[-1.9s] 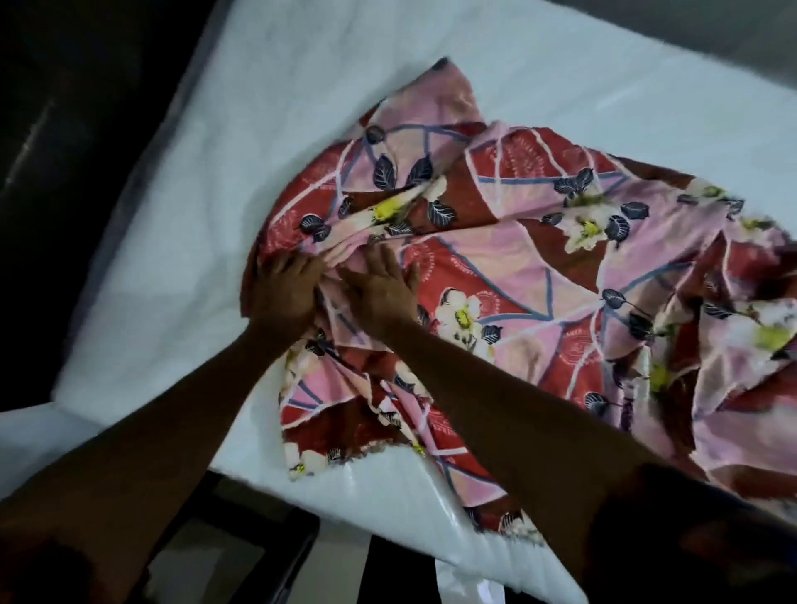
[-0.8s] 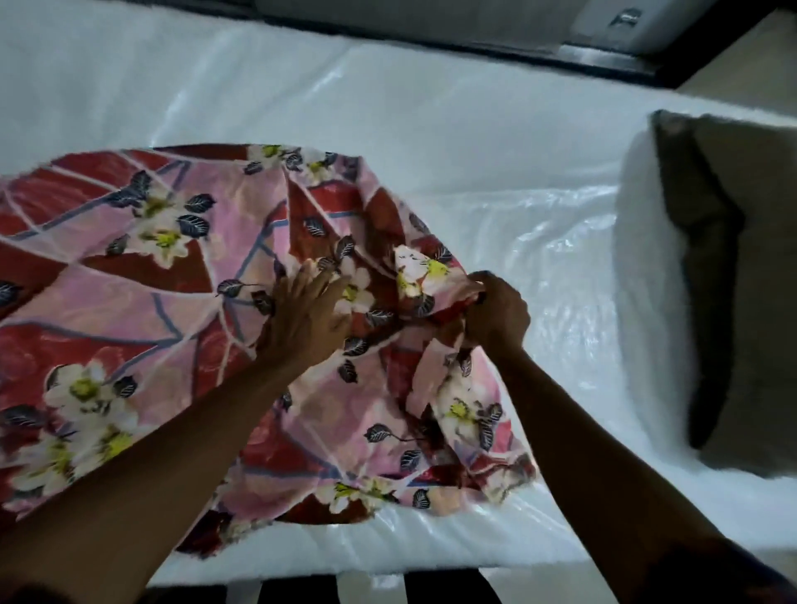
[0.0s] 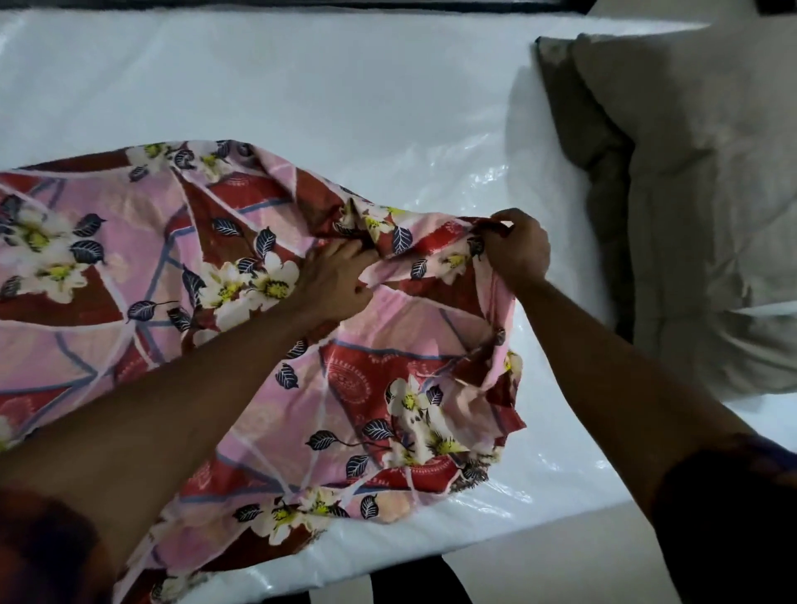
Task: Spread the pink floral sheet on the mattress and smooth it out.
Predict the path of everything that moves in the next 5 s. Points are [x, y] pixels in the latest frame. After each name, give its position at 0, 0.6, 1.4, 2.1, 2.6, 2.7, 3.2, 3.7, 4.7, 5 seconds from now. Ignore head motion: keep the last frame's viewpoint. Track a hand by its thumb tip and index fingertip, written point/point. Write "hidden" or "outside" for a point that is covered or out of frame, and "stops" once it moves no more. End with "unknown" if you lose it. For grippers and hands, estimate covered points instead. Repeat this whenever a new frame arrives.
pink floral sheet: [162, 355] [199, 326] [146, 370] [143, 389] [140, 389] [153, 391] [177, 365] [122, 336] [151, 299] [166, 296]
left hand: [366, 291]/[370, 260] [389, 248]/[391, 218] [339, 493]/[337, 447] [261, 452]/[252, 423] outside outside outside outside outside outside
right hand: [490, 234]/[492, 220] [444, 203]/[456, 187] [401, 447]/[412, 387] [418, 373]/[410, 347] [294, 382]/[336, 328] [185, 447]/[213, 369] [181, 328]/[176, 300] [91, 42]/[99, 46] [113, 154]/[140, 95] [55, 160]/[61, 132]

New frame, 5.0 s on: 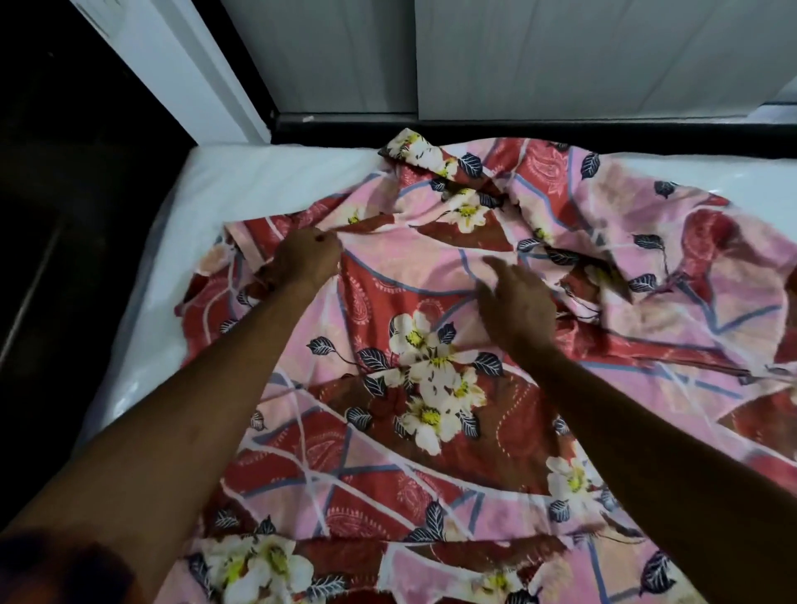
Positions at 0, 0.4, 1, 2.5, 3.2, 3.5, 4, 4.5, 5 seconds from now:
pink floral sheet: [479, 405] [470, 399] [475, 391] [496, 389] [578, 385] [585, 386] [631, 403] [627, 446] [612, 540]
left hand: [334, 236]/[332, 254] [320, 263]/[311, 250] [283, 155]/[268, 155] [616, 352]/[599, 295] [795, 359]/[762, 304] outside outside outside outside
right hand: [484, 284]/[490, 257] [410, 316]/[429, 274] [405, 319]/[426, 273] [669, 333]/[674, 329] outside outside outside outside outside

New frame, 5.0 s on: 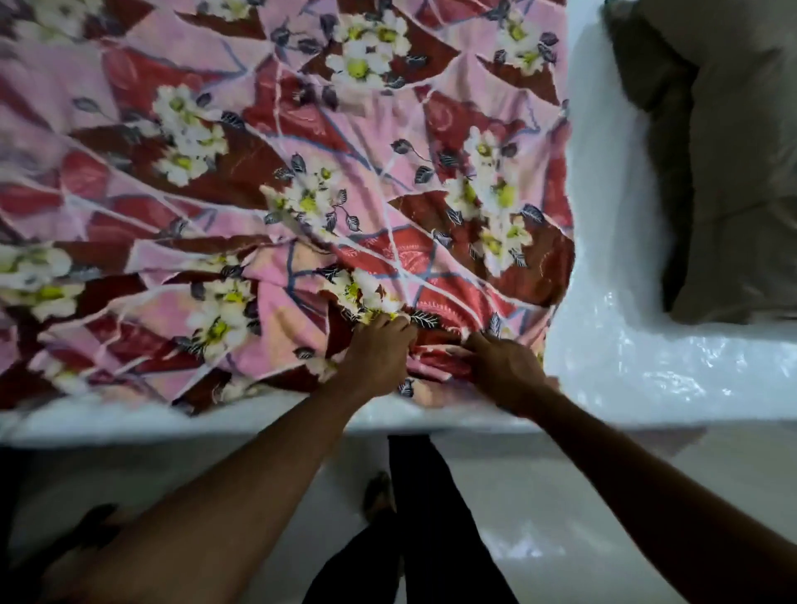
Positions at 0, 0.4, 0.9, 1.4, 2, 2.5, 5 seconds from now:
pink floral sheet: [268, 181] [263, 252] [246, 233] [223, 217] [85, 222] [66, 203] [39, 127]
left hand: [401, 355]/[405, 346] [261, 526]/[258, 518] [190, 411]/[180, 407] [103, 336]/[36, 347] outside outside outside
right hand: [456, 370]/[465, 348] [332, 561]/[319, 537] [261, 379]/[257, 383] [99, 305]/[33, 294] outside outside [6, 91]/[20, 81]

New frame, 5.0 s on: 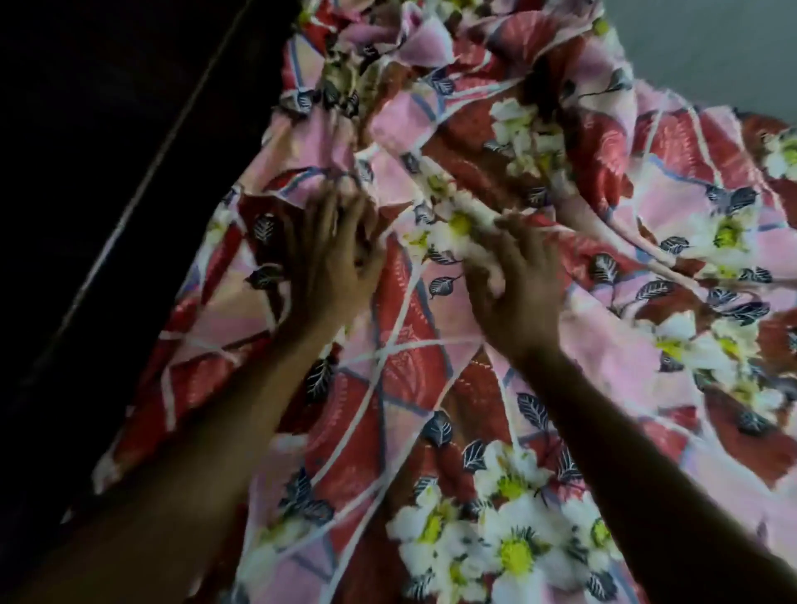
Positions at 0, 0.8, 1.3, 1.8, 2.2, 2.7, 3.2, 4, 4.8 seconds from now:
pink floral sheet: [486, 311] [562, 417] [553, 487] [541, 571] [525, 475] [673, 574] [668, 506] [641, 389] [549, 328]
left hand: [374, 235]/[348, 195] outside unknown
right hand: [476, 259]/[483, 238] outside unknown

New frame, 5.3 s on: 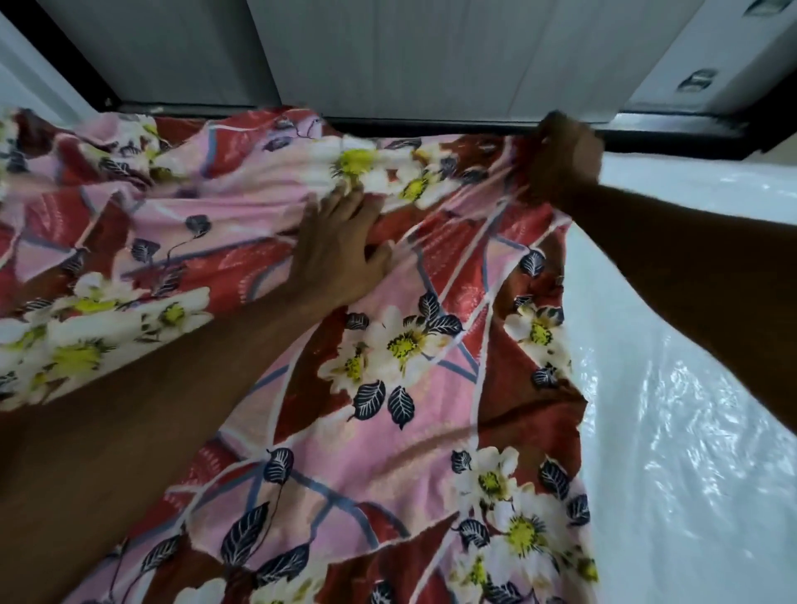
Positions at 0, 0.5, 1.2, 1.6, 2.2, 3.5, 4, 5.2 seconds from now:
pink floral sheet: [224, 374] [286, 374] [270, 525] outside outside outside outside outside
left hand: [392, 244]/[378, 198] [399, 218]/[388, 188] outside outside outside outside outside outside
right hand: [536, 146]/[541, 145] [553, 278]/[563, 248] outside outside outside outside outside outside

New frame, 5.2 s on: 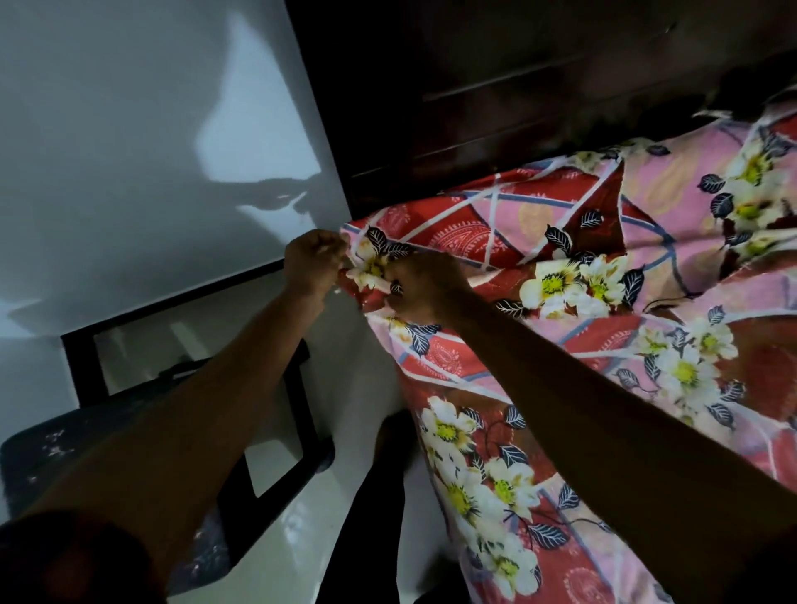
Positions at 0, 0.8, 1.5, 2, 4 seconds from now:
pink floral sheet: [660, 374] [731, 434] outside outside outside
left hand: [345, 246]/[347, 249] [445, 366]/[437, 320] [516, 492]/[504, 427] [518, 531]/[512, 451] [656, 574]/[651, 555]
right hand: [378, 298]/[385, 278] [450, 427]/[441, 374] outside/[534, 603] outside outside

